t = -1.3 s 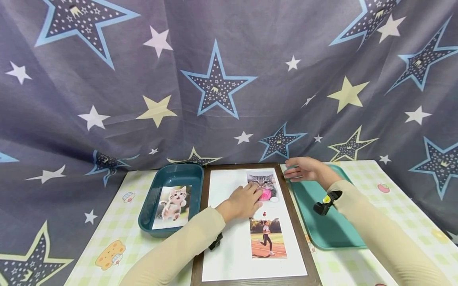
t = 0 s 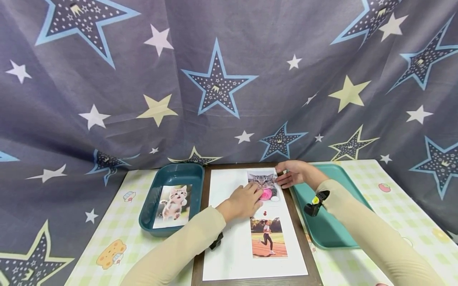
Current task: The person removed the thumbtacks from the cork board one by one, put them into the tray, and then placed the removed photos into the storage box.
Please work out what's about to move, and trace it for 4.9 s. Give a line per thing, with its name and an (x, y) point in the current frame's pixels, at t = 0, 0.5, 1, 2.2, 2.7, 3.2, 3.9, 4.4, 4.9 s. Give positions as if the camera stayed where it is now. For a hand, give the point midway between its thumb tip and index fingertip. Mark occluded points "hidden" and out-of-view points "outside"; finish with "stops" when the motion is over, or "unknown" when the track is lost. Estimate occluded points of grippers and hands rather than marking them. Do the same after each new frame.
right hand: (270, 170) (269, 170) (270, 171) (269, 173) (270, 174) (267, 176) stops

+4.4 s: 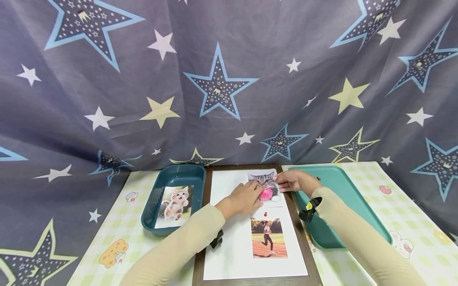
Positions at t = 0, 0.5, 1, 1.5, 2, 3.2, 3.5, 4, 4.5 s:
photo of gray tabby cat with pink ball: (263, 186) (263, 186) (263, 186) (263, 186) (263, 186) (259, 183) (258, 182) (253, 178) (245, 176)
left hand: (257, 192) (256, 188) (244, 175) (212, 163) (174, 165) (152, 181) stops
right hand: (267, 180) (267, 180) (267, 181) (267, 181) (266, 180) (267, 176) (264, 174) (258, 172) (251, 168)

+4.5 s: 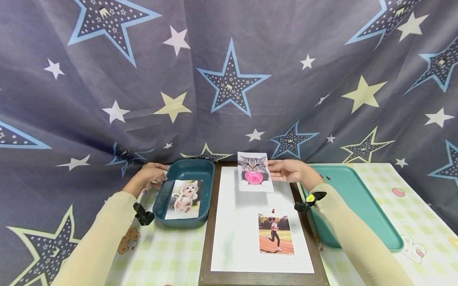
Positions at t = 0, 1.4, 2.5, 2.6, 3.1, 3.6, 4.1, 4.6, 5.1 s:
photo of gray tabby cat with pink ball: (254, 172) (224, 171) (211, 176) (210, 176) (205, 177) (202, 179) (200, 182) stops
right hand: (260, 165) (232, 163) (219, 166) (218, 166) (211, 168) (207, 169) (205, 172) stops

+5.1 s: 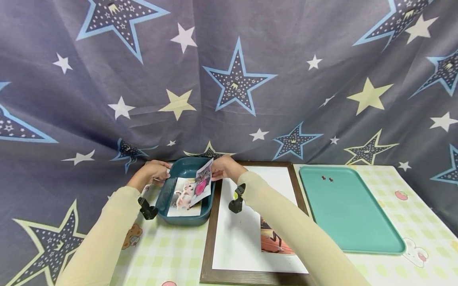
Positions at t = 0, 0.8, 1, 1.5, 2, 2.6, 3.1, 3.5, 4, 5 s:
photo of gray tabby cat with pink ball: (201, 183) (199, 184) (199, 184) (195, 186) (192, 188) (193, 189) stops
right hand: (206, 171) (205, 171) (205, 171) (200, 173) (197, 176) (197, 173) stops

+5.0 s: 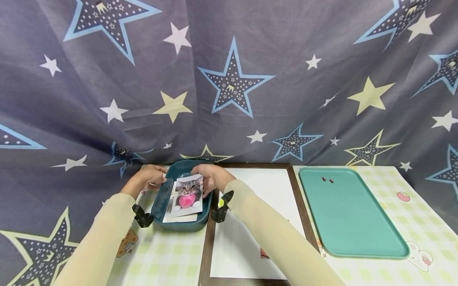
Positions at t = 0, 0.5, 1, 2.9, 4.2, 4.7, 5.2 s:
left hand: (162, 177) (161, 178) (161, 179) (165, 169) (267, 220) (272, 237) (269, 238)

